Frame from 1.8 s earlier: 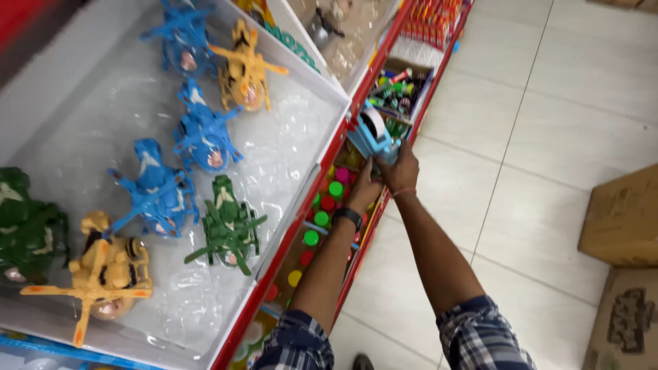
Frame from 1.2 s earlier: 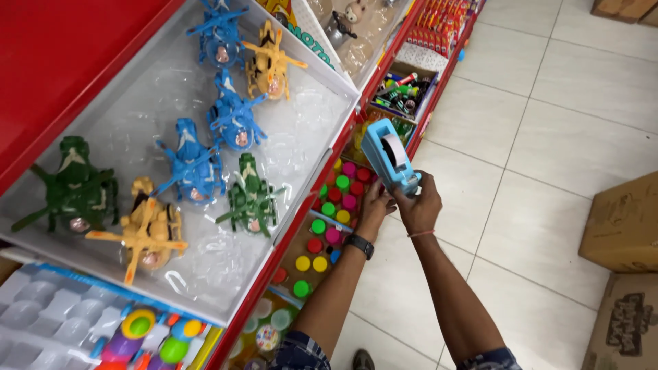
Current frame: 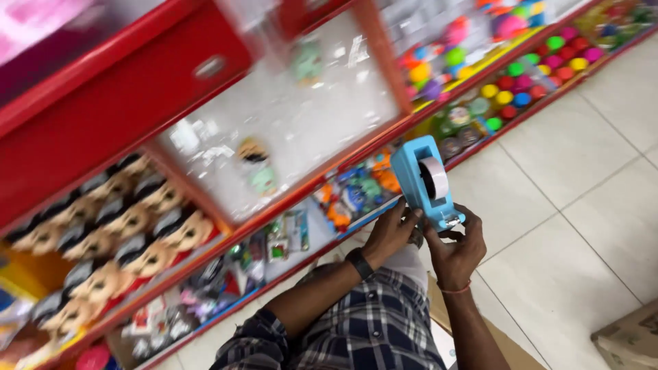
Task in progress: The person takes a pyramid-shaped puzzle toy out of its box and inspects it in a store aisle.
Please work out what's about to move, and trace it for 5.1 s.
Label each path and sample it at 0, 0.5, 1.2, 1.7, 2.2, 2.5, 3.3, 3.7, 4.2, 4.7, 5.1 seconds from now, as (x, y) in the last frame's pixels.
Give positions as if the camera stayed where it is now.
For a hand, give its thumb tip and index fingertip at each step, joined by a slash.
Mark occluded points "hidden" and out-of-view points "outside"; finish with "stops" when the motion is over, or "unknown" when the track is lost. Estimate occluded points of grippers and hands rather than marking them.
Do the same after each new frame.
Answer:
light blue tape dispenser: (427, 183) (315, 217) (286, 234) (278, 238) (266, 229) stops
black and white puzzle box: hidden hidden hidden hidden hidden (155, 325) (136, 318) (137, 317) (127, 326) (101, 361) outside
colorful pyramid puzzle: hidden hidden hidden hidden hidden hidden (172, 307) (175, 300) (157, 316) (171, 310) (182, 312)
left hand: (420, 212)/(416, 210) (320, 246)/(325, 237) (290, 259)/(290, 243) (281, 267)/(279, 249) (203, 309)/(205, 300) (173, 326)/(142, 325) (152, 325)/(120, 307) (149, 328)/(130, 313) (136, 339)/(116, 329) outside/(79, 369) outside
right hand: (426, 218)/(455, 206) (307, 254)/(324, 230) (273, 263)/(286, 245) (267, 275)/(271, 247) (217, 306)/(212, 296) (195, 330)/(192, 318) (167, 315)/(179, 300) (166, 309)/(180, 301) (154, 309)/(161, 299) (171, 301)/(174, 294) (179, 299)/(180, 292)

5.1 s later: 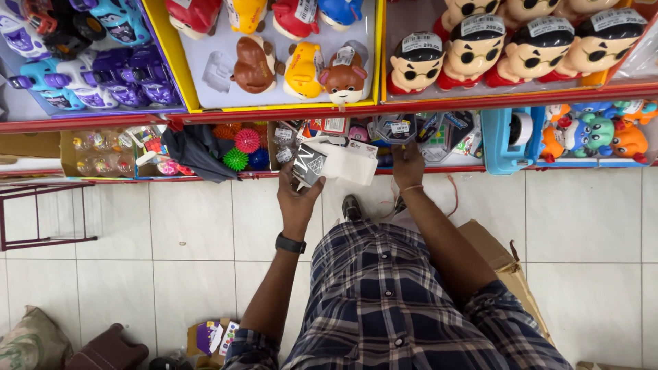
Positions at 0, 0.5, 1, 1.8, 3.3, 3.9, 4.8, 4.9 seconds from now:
black and white puzzle box: (334, 162) (380, 166) (422, 177) (472, 182) (453, 194) (447, 196) (459, 204) (460, 203)
left hand: (322, 179)/(296, 161) (358, 182)/(338, 161) (402, 199)/(385, 156) (462, 204)/(440, 146) (431, 182)/(430, 157) (427, 172)/(426, 166) (458, 195)/(454, 165) (460, 193)/(460, 163)
right hand: (395, 145)/(398, 139) (435, 169)/(415, 153) (456, 190)/(455, 171) (500, 195)/(541, 156) (500, 176)/(497, 161) (489, 190)/(479, 179) (492, 180)/(475, 156) (497, 181)/(480, 156)

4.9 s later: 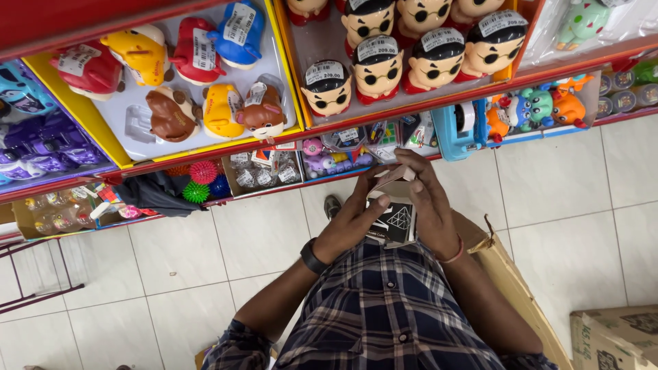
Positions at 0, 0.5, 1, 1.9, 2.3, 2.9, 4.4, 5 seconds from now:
black and white puzzle box: (391, 209) (385, 200) (376, 193) (380, 196) (377, 195) (378, 194) (380, 190) (391, 206)
left hand: (388, 199)/(389, 165) (392, 190)/(384, 163) (351, 169)/(370, 160) (347, 172)/(369, 161) (345, 172)/(365, 165) (385, 189)/(368, 158) (375, 182)/(365, 159) (373, 201)/(343, 158)
right hand: (416, 183)/(400, 159) (407, 183)/(406, 146) (403, 194)/(405, 155) (403, 198)/(400, 160) (399, 212)/(399, 161) (404, 204)/(401, 161) (386, 209)/(399, 177) (403, 207)/(400, 186)

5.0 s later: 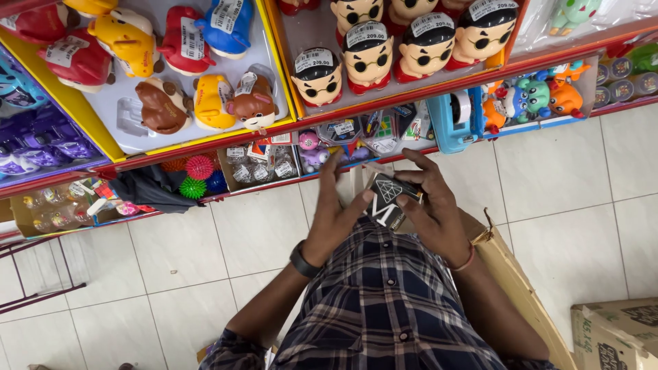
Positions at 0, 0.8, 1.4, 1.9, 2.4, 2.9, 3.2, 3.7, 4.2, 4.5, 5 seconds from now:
black and white puzzle box: (389, 198) (389, 235) (390, 233) (398, 232) (413, 226) (431, 218) (445, 213) (455, 205) stops
left hand: (371, 193)/(340, 151) (382, 233)/(387, 215) (383, 231)/(389, 215) (391, 227)/(397, 214) (405, 225)/(411, 210) (422, 216)/(426, 200) (434, 207)/(439, 191) (446, 201)/(450, 186) stops
right hand: (401, 199)/(398, 178) (402, 231)/(398, 215) (407, 232)/(403, 218) (415, 231)/(412, 217) (430, 226)/(426, 212) (452, 214)/(447, 201) (489, 158)/(479, 152) (477, 129)/(475, 131) (476, 129)/(473, 130) (482, 131)/(480, 129) (487, 138)/(481, 131)

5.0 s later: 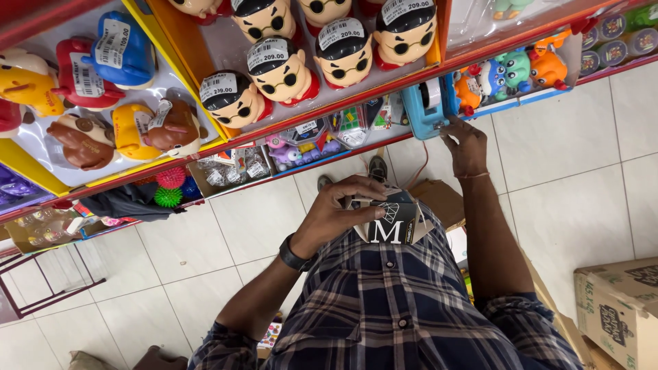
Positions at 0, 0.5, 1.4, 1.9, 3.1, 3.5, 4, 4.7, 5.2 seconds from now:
black and white puzzle box: (393, 219) (389, 218) (381, 222) (370, 231) (368, 235) stops
left hand: (380, 216)/(383, 199) (379, 216)/(381, 200) (369, 221)/(372, 204) (360, 227)/(364, 211) (359, 230)/(362, 218) (359, 231)/(364, 217) (365, 237)/(363, 218) stops
right hand: (450, 126)/(446, 118) (442, 131)/(447, 121) (450, 167)/(437, 163) (433, 218)/(382, 225) (438, 241)/(394, 229) (425, 224)/(383, 221) (424, 223)/(382, 218) (416, 232)/(383, 219) (390, 246)/(396, 199)

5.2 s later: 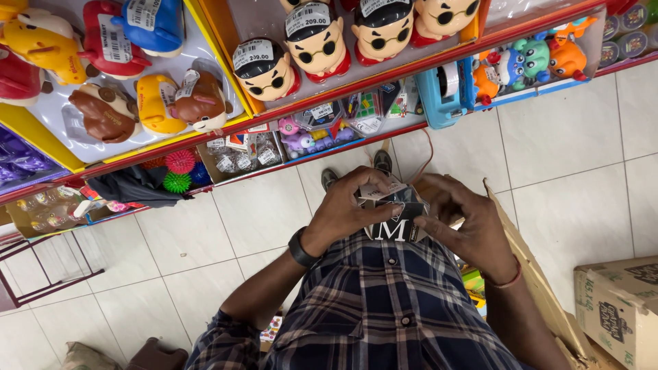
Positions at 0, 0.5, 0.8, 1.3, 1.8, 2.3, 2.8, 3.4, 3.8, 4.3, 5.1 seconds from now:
left hand: (396, 213)/(385, 194) (396, 216)/(389, 195) (395, 216)/(394, 196) (395, 216)/(394, 195) (396, 212)/(391, 198) (398, 208)/(386, 199) (399, 210)/(389, 183) (392, 200)/(386, 188) (384, 194)/(388, 189) stops
right hand: (417, 224)/(425, 177) (409, 220)/(410, 193) (413, 218)/(410, 195) (415, 212)/(412, 195) (413, 213)/(414, 197) (412, 215)/(417, 198) (411, 219)/(424, 198) (406, 219)/(397, 211) (409, 219)/(401, 195) (413, 224)/(390, 209) (392, 220)/(393, 209)

